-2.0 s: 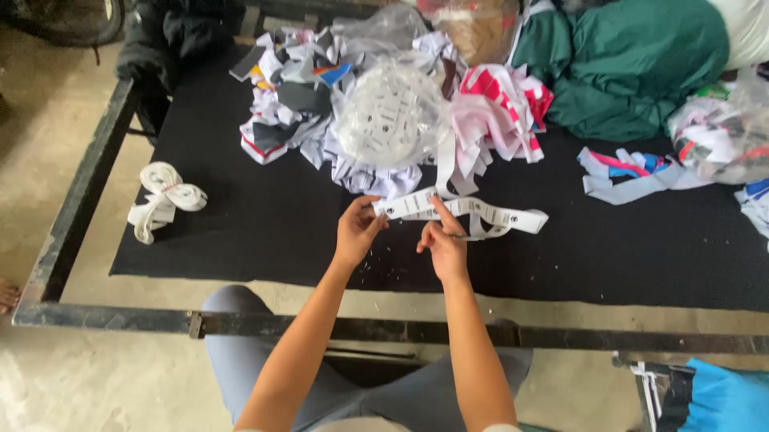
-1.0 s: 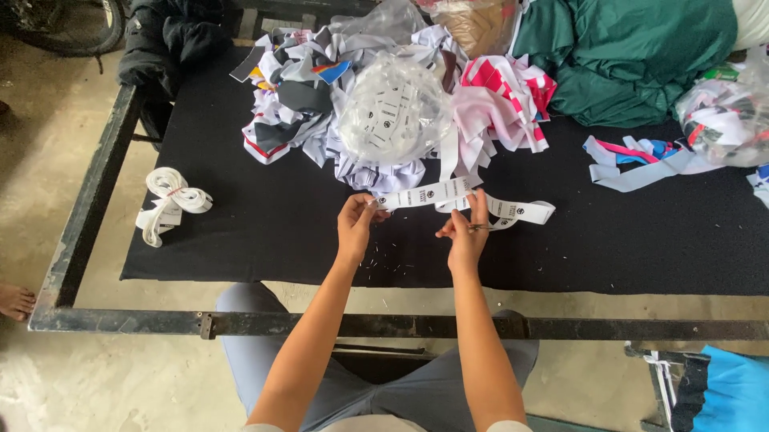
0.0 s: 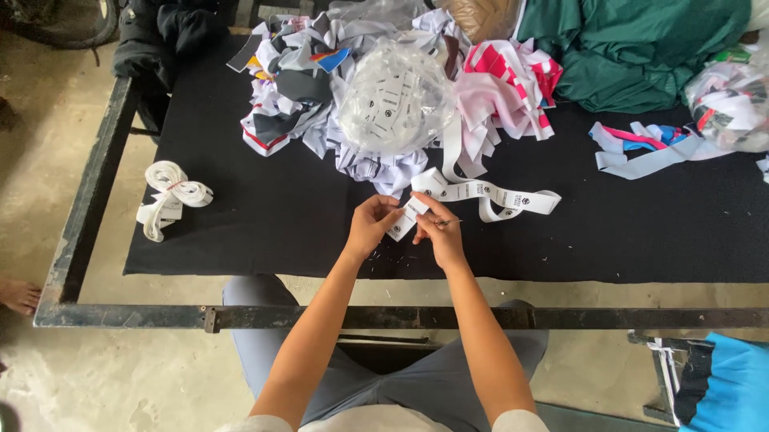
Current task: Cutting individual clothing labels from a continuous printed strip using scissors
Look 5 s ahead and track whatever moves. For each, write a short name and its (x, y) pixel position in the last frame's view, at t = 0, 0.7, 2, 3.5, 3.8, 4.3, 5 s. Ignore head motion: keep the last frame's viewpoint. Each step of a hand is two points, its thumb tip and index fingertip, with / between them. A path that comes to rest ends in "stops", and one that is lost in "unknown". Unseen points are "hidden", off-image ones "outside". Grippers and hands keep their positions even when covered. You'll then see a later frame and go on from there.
small red and green thread scissors: (442, 223) (457, 222) (431, 210) (417, 213) stops
left hand: (403, 213)/(398, 204) (406, 222)/(404, 197) (385, 201)/(378, 185) (409, 227)/(411, 199) stops
right hand: (417, 216)/(416, 193) (428, 212)/(432, 188) (436, 203)/(425, 211) (423, 206)/(424, 222) stops

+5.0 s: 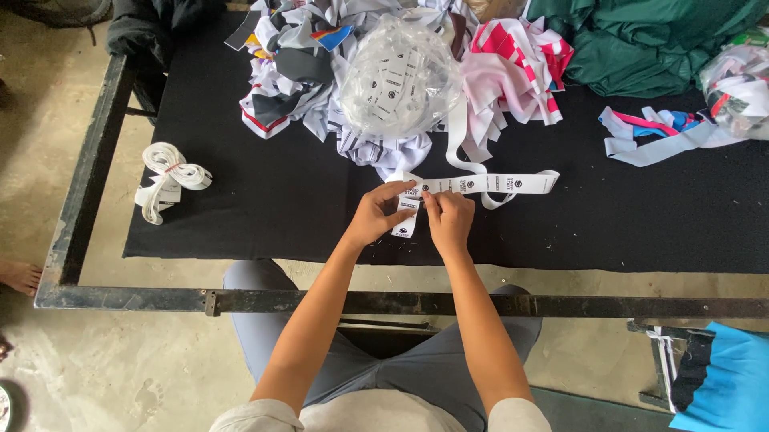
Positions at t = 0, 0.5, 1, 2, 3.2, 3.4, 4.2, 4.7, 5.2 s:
small red and green thread scissors: (419, 198) (419, 198) (432, 197) (444, 203) (437, 200) (435, 206) (450, 199) (462, 196) (471, 194)
left hand: (413, 214)/(414, 184) (414, 216)/(416, 185) (409, 209)/(404, 173) (417, 207)/(412, 195) (402, 194)/(397, 177) (393, 187)/(386, 169) (415, 201)/(407, 208) (418, 205)/(413, 208) (419, 208)/(419, 206)
right hand: (422, 192)/(429, 206) (420, 193)/(428, 207) (443, 186)/(435, 201) (420, 203)/(422, 198) (417, 199)/(417, 199) (420, 205)/(411, 188) (418, 202)/(424, 186) (426, 198)/(434, 184) (434, 194)/(443, 184)

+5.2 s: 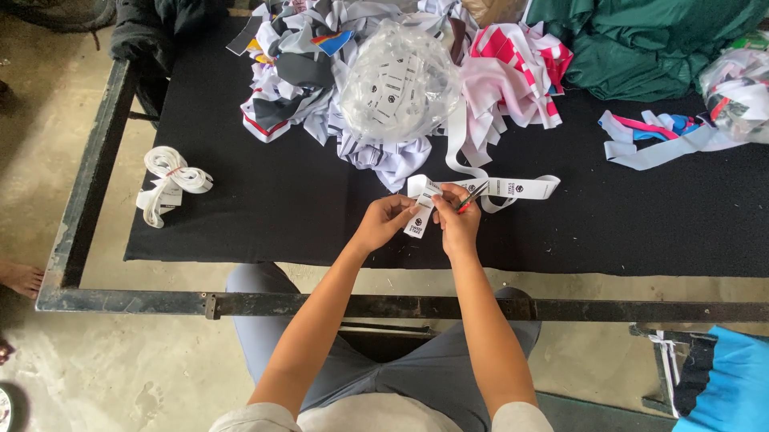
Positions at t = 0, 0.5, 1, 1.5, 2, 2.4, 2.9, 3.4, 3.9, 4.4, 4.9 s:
small red and green thread scissors: (471, 197) (472, 196) (473, 197) (472, 198) (462, 203) (452, 206) (448, 207) (438, 201) (432, 199) stops
left hand: (418, 211)/(419, 209) (420, 216)/(420, 211) (420, 217)/(421, 211) (421, 217)/(422, 212) (421, 213)/(420, 205) (408, 207)/(405, 177) (412, 204)/(419, 193) (406, 203)/(409, 188) (410, 204)/(415, 190) stops
right hand: (434, 197)/(442, 187) (434, 197)/(443, 188) (433, 197)/(443, 188) (434, 196)/(443, 187) (424, 201)/(434, 192) (417, 205)/(428, 193) (416, 207)/(427, 197) (447, 190)/(438, 203) (435, 193)/(437, 211) stops

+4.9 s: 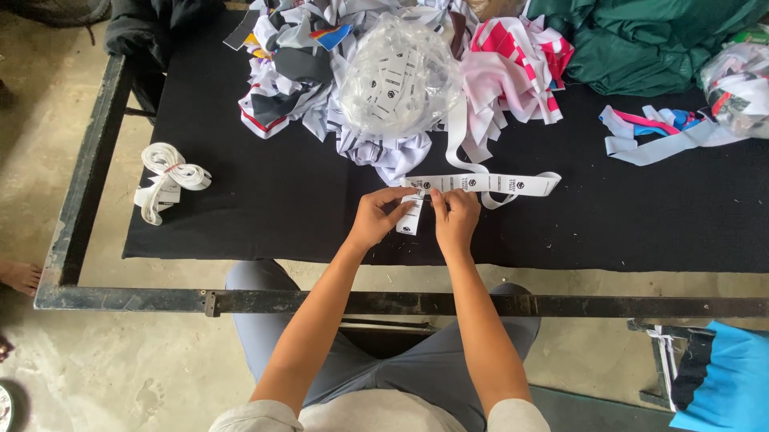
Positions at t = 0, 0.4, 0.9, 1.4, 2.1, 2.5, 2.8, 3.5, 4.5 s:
small red and green thread scissors: (427, 193) (425, 193) (424, 194) (424, 196) (422, 197) (421, 198) (421, 198) (449, 197) (443, 201)
left hand: (414, 202)/(419, 188) (414, 203)/(419, 187) (412, 201)/(416, 187) (412, 202)/(417, 188) (413, 204)/(418, 189) (413, 205)/(418, 190) (414, 206)/(419, 190) (413, 202)/(405, 179) (409, 200)/(409, 184)
right hand: (430, 189)/(437, 208) (431, 189)/(438, 208) (431, 188)/(439, 207) (429, 189)/(438, 206) (424, 190)/(434, 207) (424, 190)/(434, 206) (424, 191)/(434, 207) (416, 201)/(431, 203) (417, 200)/(423, 190)

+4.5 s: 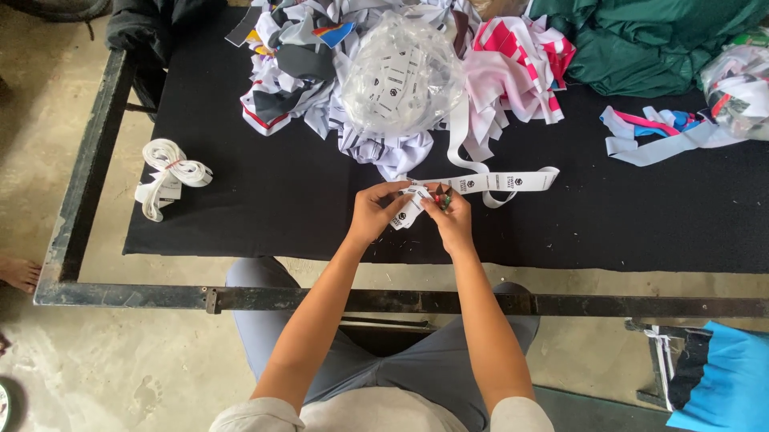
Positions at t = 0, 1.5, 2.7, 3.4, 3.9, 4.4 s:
white printed label strip: (464, 185) (469, 184) (467, 135) (408, 175) (419, 182) (450, 173)
small red and green thread scissors: (443, 200) (433, 188) (590, 140) (438, 197) (495, 195) (537, 211)
left hand: (411, 199)/(410, 183) (397, 186)/(396, 180) (333, 184)/(324, 156) (409, 198)/(391, 162) (391, 192)/(379, 158) (320, 165)/(310, 145)
right hand: (418, 199)/(424, 189) (424, 178)/(417, 165) (609, 110)/(611, 85) (414, 199)/(403, 187) (477, 181)/(474, 158) (536, 189)/(537, 191)

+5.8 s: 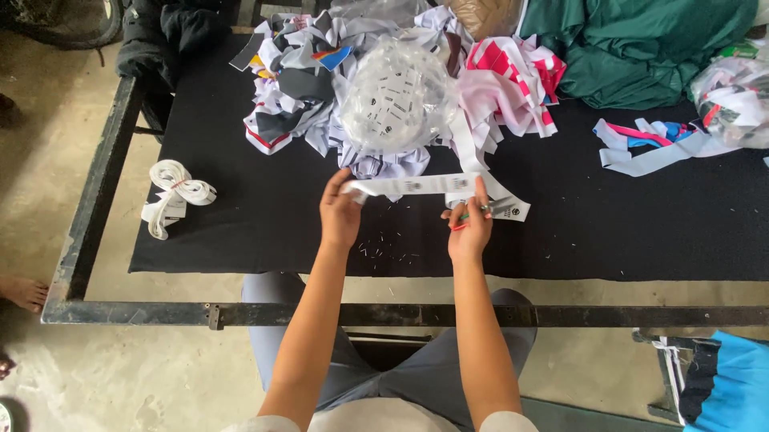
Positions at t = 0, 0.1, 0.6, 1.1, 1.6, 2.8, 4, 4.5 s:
small red and green thread scissors: (483, 212) (481, 215) (431, 214) (421, 214) (420, 214) (427, 217) (445, 217) (508, 216)
left hand: (357, 191)/(346, 167) (333, 186)/(322, 163) (413, 213)/(409, 185) (411, 217)/(405, 177) (407, 216)/(406, 178) (421, 223)/(406, 180) (376, 199)/(354, 162) (327, 183)/(309, 158)
right hand: (472, 199)/(479, 178) (482, 198)/(494, 182) (414, 207)/(432, 175) (406, 215)/(409, 185) (404, 214)/(403, 185) (415, 210)/(418, 182) (429, 204)/(423, 191) (496, 202)/(508, 185)

